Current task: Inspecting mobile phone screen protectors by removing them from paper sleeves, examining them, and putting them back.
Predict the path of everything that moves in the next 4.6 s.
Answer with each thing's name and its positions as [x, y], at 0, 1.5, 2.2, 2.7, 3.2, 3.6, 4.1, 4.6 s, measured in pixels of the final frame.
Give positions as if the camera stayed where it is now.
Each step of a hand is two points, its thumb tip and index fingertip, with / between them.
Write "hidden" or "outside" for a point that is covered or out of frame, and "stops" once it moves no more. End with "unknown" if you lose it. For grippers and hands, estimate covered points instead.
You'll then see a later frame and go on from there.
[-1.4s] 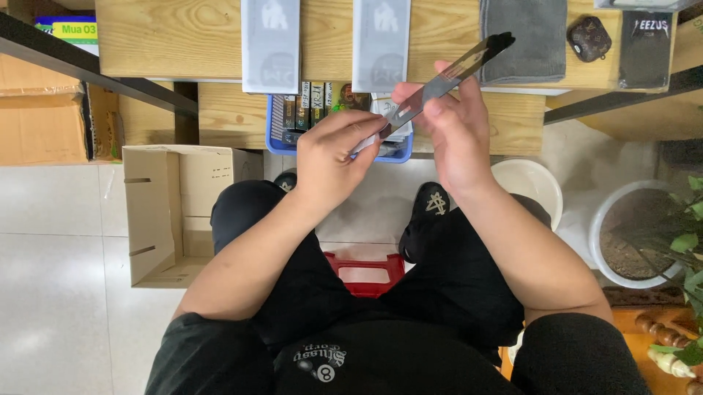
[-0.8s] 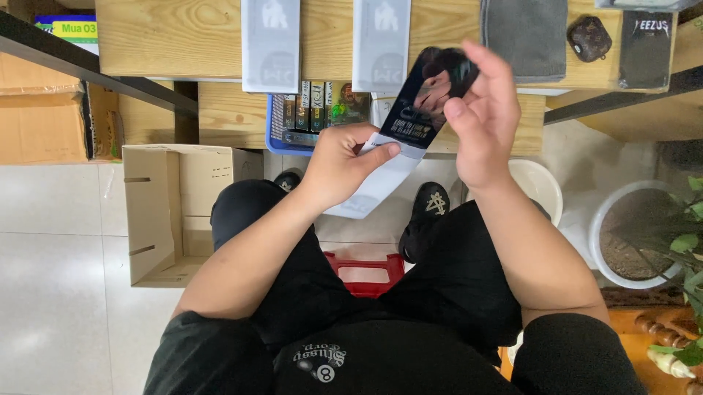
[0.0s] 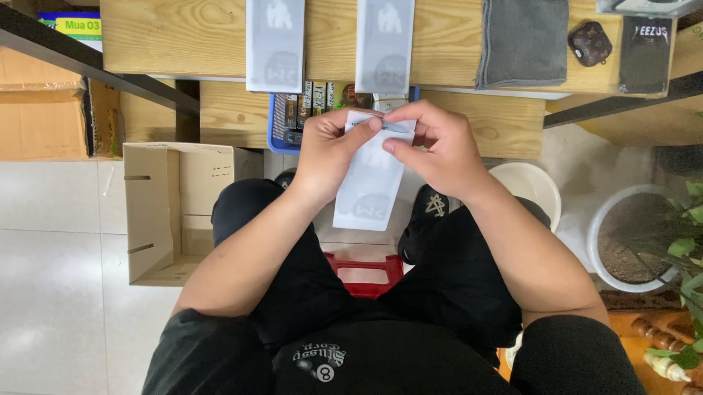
white paper sleeve: [372, 171] [369, 152] [377, 146] [384, 165] [357, 126] [373, 100] [275, 34] [272, 12]
left hand: [385, 119]/[390, 118] [363, 106]/[369, 122] [375, 110]/[371, 126] [394, 126]/[385, 147] [330, 84]/[346, 109] [353, 110]/[338, 67] [248, 45]/[261, 23] [311, 45]/[256, 12]
right hand: [388, 143]/[386, 114] [376, 154]/[376, 140] [378, 138]/[370, 154] [399, 117]/[407, 147] [356, 160]/[353, 172] [367, 134]/[361, 142] [385, 115]/[385, 126] [379, 69]/[412, 58]

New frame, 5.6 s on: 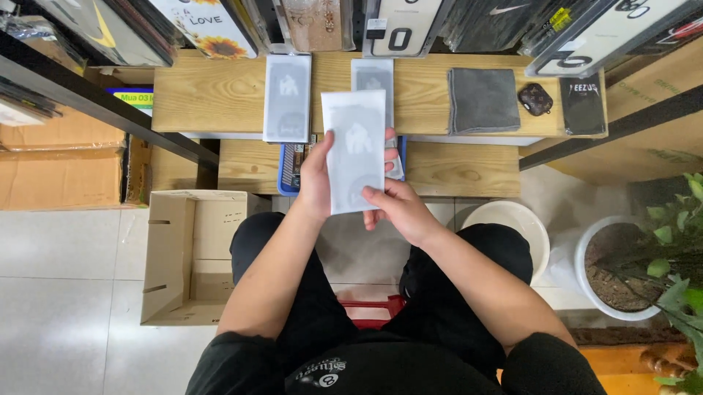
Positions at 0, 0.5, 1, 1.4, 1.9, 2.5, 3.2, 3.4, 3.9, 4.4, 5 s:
white paper sleeve: [355, 151] [328, 172] [335, 171] [336, 168] [341, 161] [393, 188] [398, 189] [398, 183] [401, 201] [405, 203] [401, 209]
black glass screen protector: hidden hidden [361, 131] [353, 128] [356, 127] [420, 177] [427, 174] [432, 173] [431, 172] [439, 165] [456, 160]
left hand: [334, 133]/[383, 128] [327, 157]/[381, 169] [349, 169]/[382, 176] [347, 158]/[380, 157] [359, 167]/[382, 166] [396, 215]/[432, 215] [407, 223]/[433, 223] [412, 225]/[435, 228] [411, 220]/[419, 225] [409, 221]/[420, 226] [397, 210]/[421, 220]
right hand: [362, 189]/[361, 202] [358, 222]/[365, 237] [361, 218]/[358, 215] [362, 214]/[356, 218] [404, 183]/[393, 168] [454, 180]/[408, 144] [461, 153]/[418, 131] [470, 149]/[426, 127] [469, 146]/[423, 130] [484, 138]/[434, 122] [518, 114]/[470, 106]

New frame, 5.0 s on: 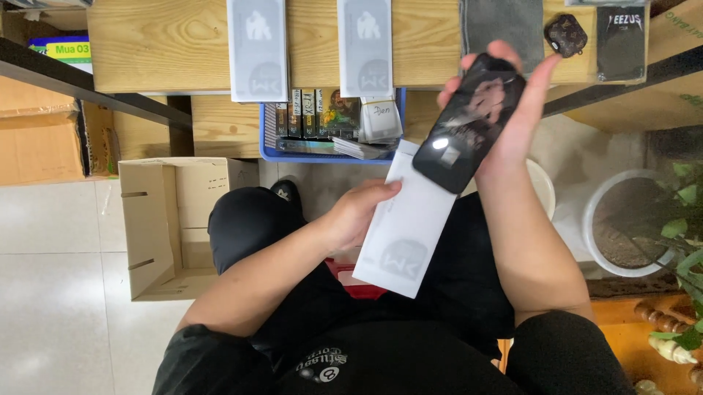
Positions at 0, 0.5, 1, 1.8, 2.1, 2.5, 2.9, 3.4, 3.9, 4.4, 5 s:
white paper sleeve: [406, 222] [380, 208] [364, 191] [352, 173] [321, 154] [352, 171] [369, 178] [333, 155] [368, 180] [345, 158] [356, 190]
black glass screen protector: [469, 124] [397, 185] [378, 189] [361, 171] [329, 152] [360, 171] [375, 180] [338, 147] [373, 183] [348, 150] [374, 183]
left hand: [397, 186]/[424, 196] [378, 162]/[432, 181] [343, 147]/[408, 165] [322, 138]/[381, 128] [281, 121]/[358, 121] [323, 137]/[387, 132] [351, 148]/[400, 161] [294, 122]/[363, 119] [346, 149]/[406, 163] [307, 122]/[374, 125] [360, 148]/[397, 158]
right hand: [555, 62]/[491, 52] [465, 106]/[413, 93] [414, 195]/[404, 112] [366, 235]/[341, 180] [350, 264]/[317, 217] [368, 234]/[337, 186] [409, 180]/[384, 121] [344, 256]/[310, 216] [404, 185]/[379, 125] [350, 259]/[317, 214] [382, 210]/[355, 149]

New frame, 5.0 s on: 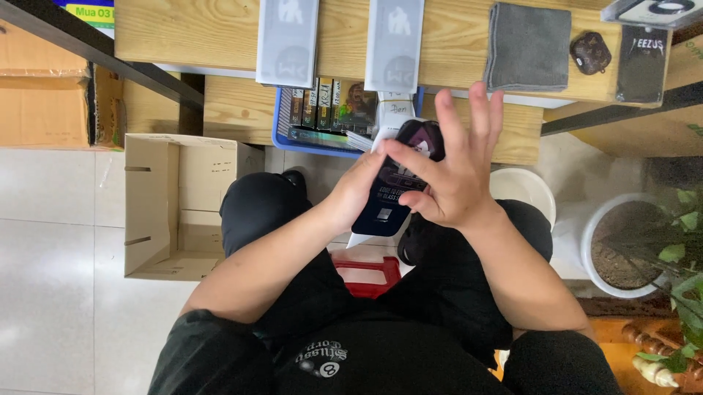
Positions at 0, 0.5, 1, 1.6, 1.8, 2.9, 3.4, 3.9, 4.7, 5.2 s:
white paper sleeve: [377, 184] [384, 176] [381, 171] [333, 126] [316, 125] [329, 130] [338, 139] [378, 173] [380, 156] [364, 155]
black glass screen protector: [397, 179] [397, 175] [394, 167] [336, 118] [317, 106] [327, 117] [351, 126] [398, 167] [411, 165] [461, 154]
left hand: [387, 143]/[421, 156] [384, 154]/[426, 153] [367, 128]/[418, 135] [289, 82]/[364, 83] [272, 83]/[343, 66] [274, 88]/[303, 53] [315, 96]/[321, 60] [395, 161]/[406, 105] [418, 165]/[399, 93] [360, 116]/[378, 102]
right hand: [405, 206]/[383, 142] [428, 174]/[427, 109] [430, 178]/[439, 101] [393, 229]/[373, 155] [400, 230]/[369, 167] [398, 220]/[381, 161] [387, 244]/[356, 192] [420, 204]/[392, 154] [445, 142]/[419, 96] [532, 115]/[435, 115]

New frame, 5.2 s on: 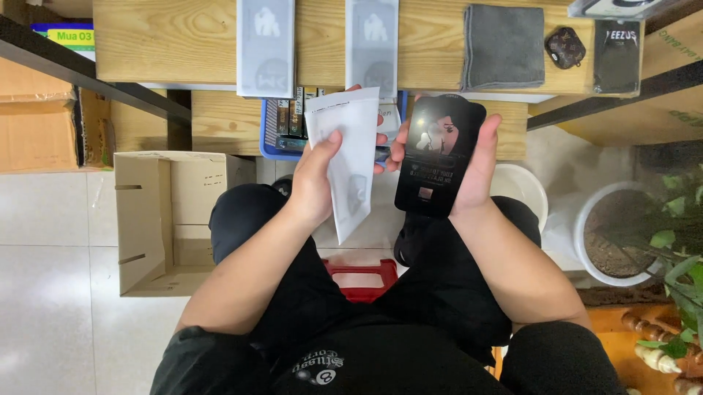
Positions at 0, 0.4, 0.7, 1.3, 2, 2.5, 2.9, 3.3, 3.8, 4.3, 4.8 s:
white paper sleeve: [346, 161] [356, 168] [350, 166] [346, 168] [350, 167] [369, 167] [343, 175] [335, 171] [343, 186] [367, 207] [372, 173]
black glass screen protector: [439, 156] [439, 159] [436, 157] [438, 156] [435, 159] [411, 156] [369, 141] [348, 130] [372, 154] [408, 187] [447, 166]
left hand: [338, 123]/[357, 108] [354, 134]/[377, 115] [354, 137]/[371, 113] [343, 147]/[383, 117] [358, 161]/[382, 121] [405, 183]/[387, 107] [342, 132]/[381, 122] [314, 121]/[375, 113] [332, 140]/[395, 139] [382, 165]/[430, 175] [372, 136]/[384, 158]
right hand: [504, 114]/[412, 119] [511, 123]/[398, 133] [498, 112]/[399, 130] [497, 101]/[399, 134] [490, 121]/[399, 133] [434, 147]/[431, 91] [444, 137]/[435, 86] [428, 148]/[408, 105] [425, 165]/[397, 127] [469, 158]/[419, 100] [498, 138]/[437, 98]

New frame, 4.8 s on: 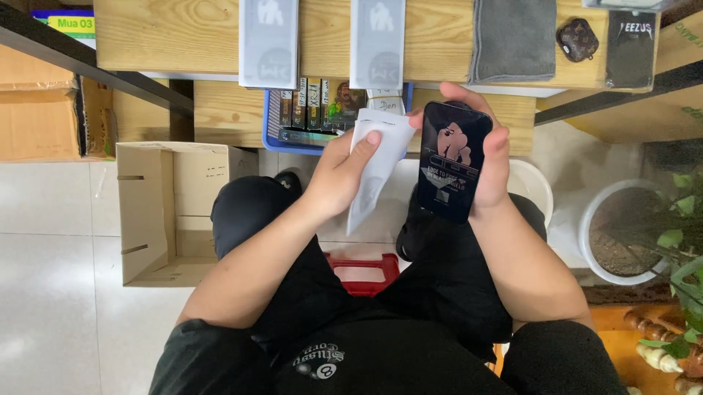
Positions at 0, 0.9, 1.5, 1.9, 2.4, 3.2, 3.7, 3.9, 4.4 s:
white paper sleeve: [376, 168] [378, 168] [378, 177] [379, 182] [380, 208] [395, 228] [397, 213] [389, 199] [380, 186]
black glass screen protector: [453, 161] [451, 159] [447, 164] [461, 155] [480, 134] [459, 142] [418, 139] [398, 139] hidden
left hand: [376, 129]/[388, 153] [382, 139]/[387, 128] [380, 147]/[384, 120] [385, 144]/[389, 132] [408, 177]/[406, 178] [421, 205]/[398, 209] [404, 166]/[404, 168] [395, 155]/[394, 151] [386, 137]/[389, 137]
right hand: [506, 133]/[443, 91] [504, 118]/[438, 87] [503, 125]/[438, 93] [522, 114]/[452, 82] [553, 86]/[488, 58] [524, 96]/[463, 60] [456, 117]/[419, 103] [428, 138]/[394, 123] [389, 162]/[386, 129]

